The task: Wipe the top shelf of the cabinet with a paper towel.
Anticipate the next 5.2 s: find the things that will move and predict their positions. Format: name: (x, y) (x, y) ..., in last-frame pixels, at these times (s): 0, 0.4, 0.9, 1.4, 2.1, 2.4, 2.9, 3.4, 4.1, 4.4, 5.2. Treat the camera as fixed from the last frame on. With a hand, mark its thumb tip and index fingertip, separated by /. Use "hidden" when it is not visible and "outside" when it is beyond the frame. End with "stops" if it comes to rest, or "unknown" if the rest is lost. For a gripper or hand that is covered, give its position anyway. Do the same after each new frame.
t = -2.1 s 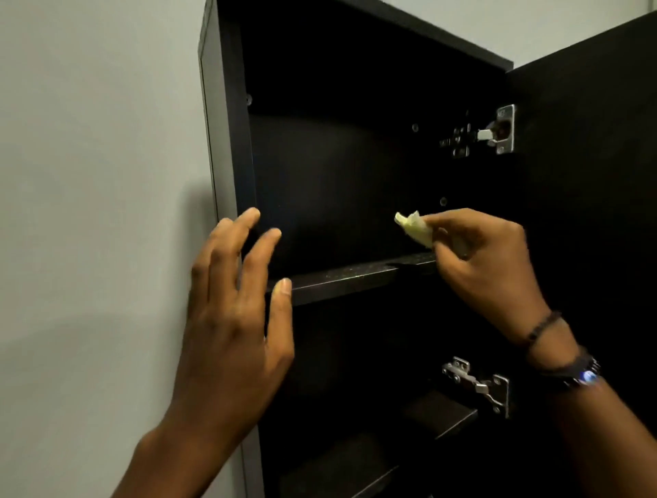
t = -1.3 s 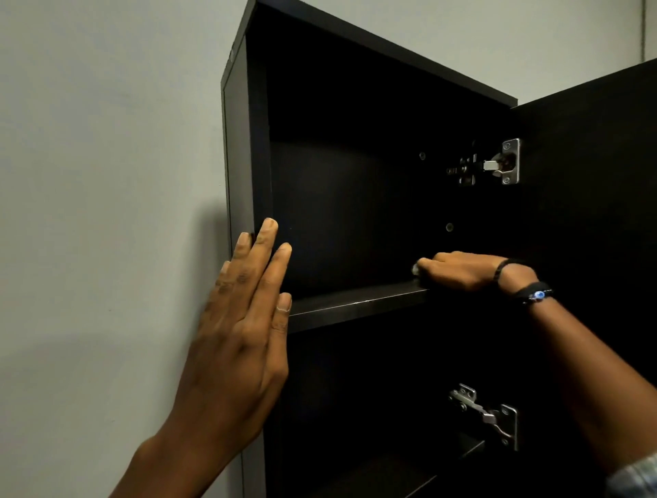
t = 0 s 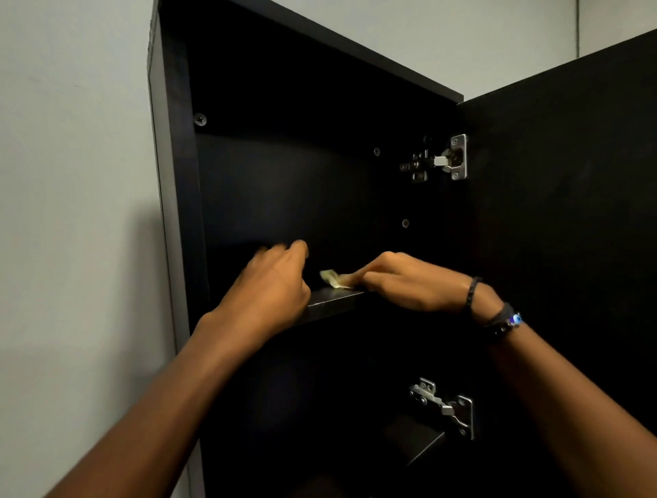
yellowish paper towel: (333, 278) (377, 268) (309, 279) (296, 293) (373, 268) (315, 279) (251, 300) outside outside outside outside
left hand: (294, 270)/(307, 250) (295, 254)/(299, 235) (291, 197)/(303, 168) (304, 246)/(316, 216) (309, 269)/(308, 269) (308, 286)/(315, 271) (178, 464)/(191, 411) outside unknown
right hand: (361, 274)/(348, 285) (376, 266)/(394, 278) (318, 271)/(321, 285) (333, 284)/(326, 300) (384, 265)/(389, 277) (343, 275)/(324, 284) (251, 338)/(224, 320) outside outside outside outside

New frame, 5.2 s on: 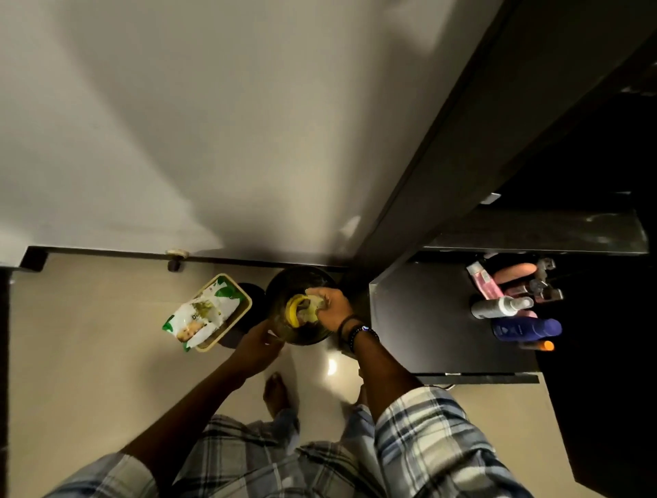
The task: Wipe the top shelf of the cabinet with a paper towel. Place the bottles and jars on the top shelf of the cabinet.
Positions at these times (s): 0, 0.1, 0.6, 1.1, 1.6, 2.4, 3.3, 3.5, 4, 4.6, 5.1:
white sunscreen bottle: (499, 307) (499, 307) (499, 307) (499, 307) (507, 308) outside hidden hidden hidden hidden hidden
blue Nivea lotion bottle: (525, 329) (525, 329) (525, 329) (525, 329) (523, 328) outside hidden hidden hidden hidden hidden
left hand: (277, 347)/(282, 336) (277, 349)/(281, 337) (364, 334)/(363, 325) (503, 321)/(487, 303) (538, 313)/(526, 308) outside unknown
right hand: (319, 313)/(310, 298) (316, 316)/(309, 305) (386, 335)/(385, 308) (551, 333)/(556, 316) (546, 339)/(554, 322) outside unknown

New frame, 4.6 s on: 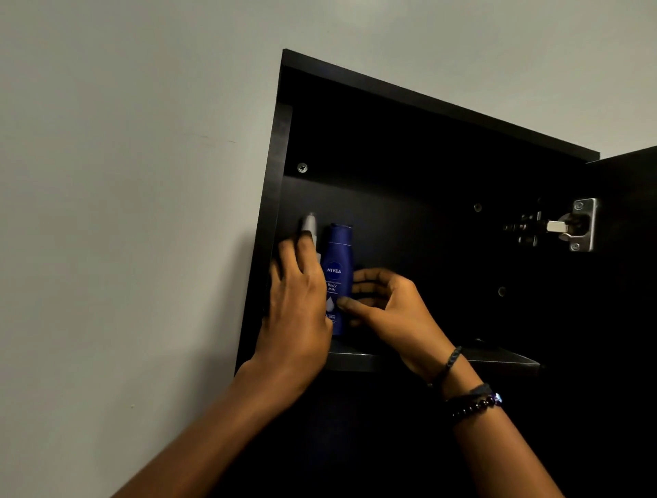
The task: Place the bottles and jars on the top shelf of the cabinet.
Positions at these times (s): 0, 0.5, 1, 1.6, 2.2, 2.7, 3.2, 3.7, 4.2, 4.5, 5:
white sunscreen bottle: (313, 262) (304, 257) (301, 244) (292, 300) stops
left hand: (328, 304)/(313, 229) (329, 307)/(316, 229) (325, 311)/(321, 238) outside/(351, 452) outside outside outside outside outside outside outside
right hand: (336, 300)/(345, 275) (336, 306)/(343, 287) (359, 287)/(361, 276) outside/(405, 443) outside outside outside outside outside outside outside

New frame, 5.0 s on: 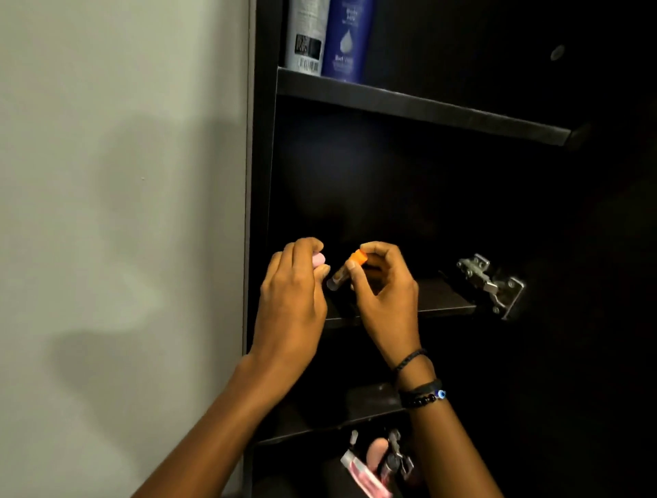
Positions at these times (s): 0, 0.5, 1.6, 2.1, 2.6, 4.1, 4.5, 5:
small pink bottle: (317, 263) (308, 260) (299, 260) (297, 265) stops
clear bottle with orange cap: (347, 269) (321, 260) (311, 261) stops
small reddish bottle with dark cap: (390, 468) (390, 468) (390, 468) hidden hidden (390, 467) (350, 435) (290, 388)
small dark bottle with white label: hidden hidden hidden hidden hidden outside (396, 443) (313, 388)
left hand: (323, 265)/(324, 248) (309, 266)/(305, 236) (299, 270)/(295, 240) (322, 281)/(303, 250) (382, 408)/(386, 387) (397, 470)/(401, 457) (365, 436)/(358, 417) (293, 391)/(295, 365)
right hand: (351, 261)/(359, 249) (320, 273)/(337, 243) (309, 277)/(319, 263) (334, 287)/(339, 269) (379, 426)/(394, 386) outside/(404, 495) (395, 444)/(401, 426) (320, 380)/(322, 358)

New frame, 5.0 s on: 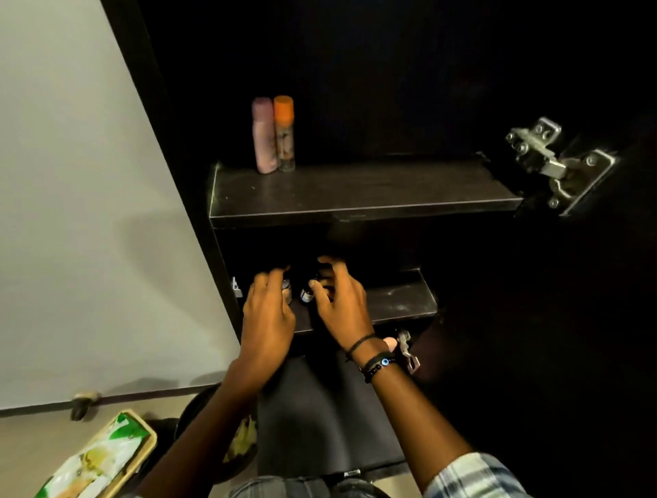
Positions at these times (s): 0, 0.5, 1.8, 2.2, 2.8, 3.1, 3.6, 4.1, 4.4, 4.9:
small reddish bottle with dark cap: (285, 290) hidden (272, 286) stops
small dark bottle with white label: (309, 292) (294, 288) stops
dark nail polish with white cap: (364, 336) (364, 336) (364, 336) (360, 341) (354, 349) (351, 353) (300, 332) (303, 269) (324, 170) (331, 147)
peach oval bottle: (390, 343) (390, 343) (390, 343) (390, 343) (385, 347) (387, 354) (356, 320) (348, 263) (383, 163) (361, 134)
left hand: (283, 293)/(286, 267) (279, 288)/(276, 282) (362, 372)/(365, 359) (372, 358)/(369, 364) (364, 342)/(366, 367) (354, 357)/(358, 347) (303, 333)/(306, 320) (304, 259)/(304, 230) (326, 153)/(324, 114) (338, 143)/(330, 101)
right hand: (315, 284)/(318, 261) (302, 282)/(299, 250) (398, 384)/(399, 364) (372, 357)/(386, 344) (374, 349)/(383, 348) (393, 358)/(392, 344) (359, 314)/(368, 298) (356, 256)/(370, 229) (405, 123)/(418, 99) (358, 134)/(374, 107)

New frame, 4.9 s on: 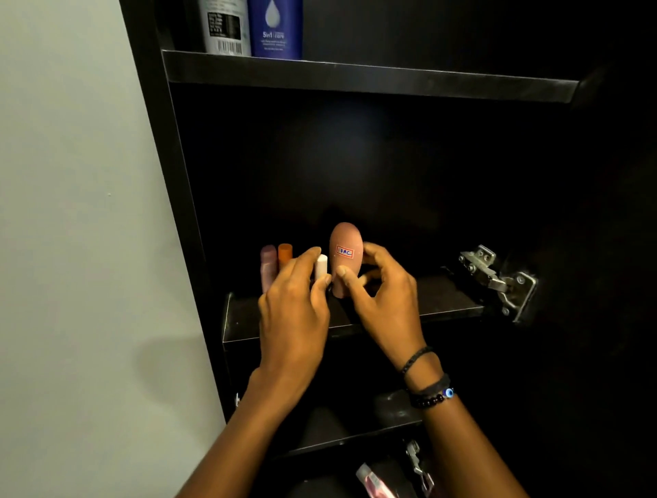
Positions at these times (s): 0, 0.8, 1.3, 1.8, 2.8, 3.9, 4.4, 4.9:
pink cream tube: (375, 484) (375, 484) (375, 484) (375, 487) (352, 399) (344, 401) stops
black cabinet door: (580, 323) (580, 323) (580, 323) (580, 323) (580, 323) outside outside outside
left hand: (326, 275)/(318, 246) (344, 333)/(339, 321) (376, 473)/(369, 443) outside/(338, 469) (299, 466)/(300, 443) outside outside outside
right hand: (341, 267)/(352, 246) (381, 328)/(394, 311) outside/(398, 481) outside/(397, 492) (340, 416)/(340, 419) outside outside outside

